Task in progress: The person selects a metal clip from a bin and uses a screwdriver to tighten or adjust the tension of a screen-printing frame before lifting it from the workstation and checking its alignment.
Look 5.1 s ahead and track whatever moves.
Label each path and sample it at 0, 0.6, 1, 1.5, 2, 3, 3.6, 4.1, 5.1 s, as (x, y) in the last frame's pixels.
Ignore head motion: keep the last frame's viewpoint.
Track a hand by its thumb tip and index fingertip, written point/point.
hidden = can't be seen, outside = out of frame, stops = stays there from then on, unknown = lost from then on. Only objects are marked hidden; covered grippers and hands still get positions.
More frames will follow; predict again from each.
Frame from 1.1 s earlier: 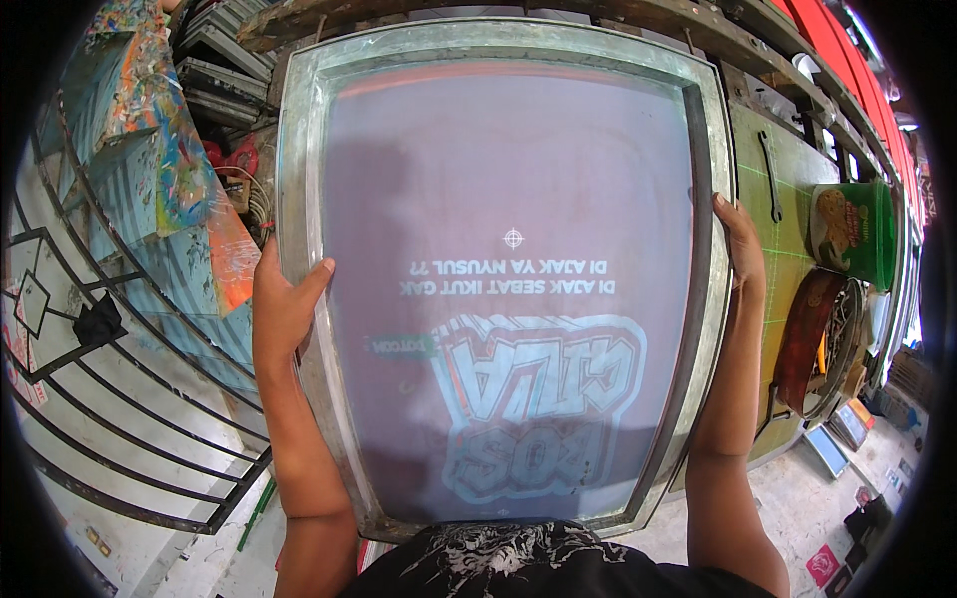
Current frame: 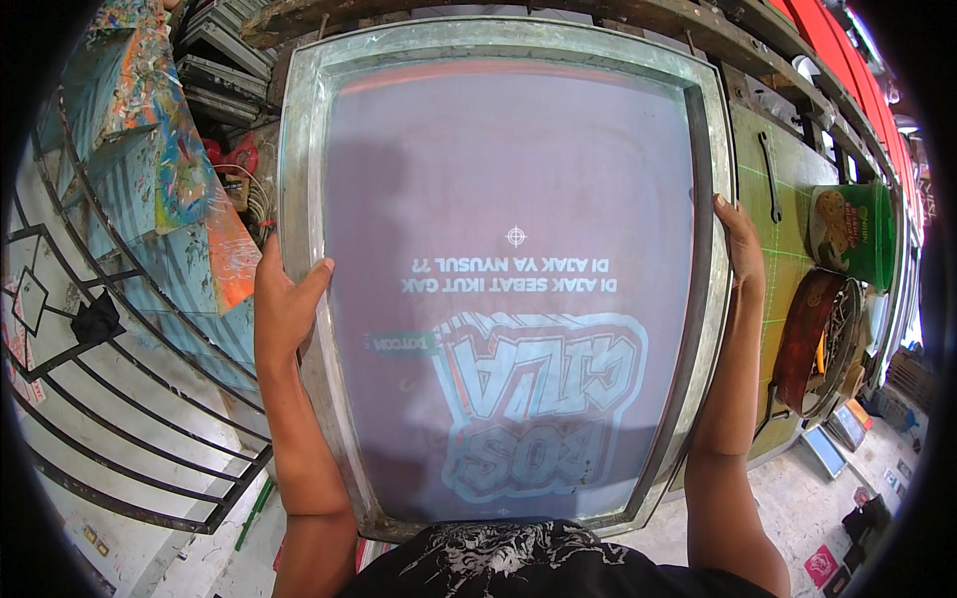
left hand: (324, 261)/(309, 224) (324, 262)/(306, 228) (330, 250)/(296, 200) (533, 344)/(563, 257) (534, 346)/(562, 254) (536, 340)/(561, 257) (539, 336)/(566, 256) (457, 154)/(451, 100) (333, 22)/(332, 31)
right hand: (714, 196)/(694, 194) (714, 197)/(692, 196) (713, 196)/(692, 193) (711, 193)/(692, 189) (714, 193)/(692, 192) (678, 39)/(680, 54) (690, 35)/(703, 39) (549, 139)/(575, 100) (544, 138)/(572, 98)

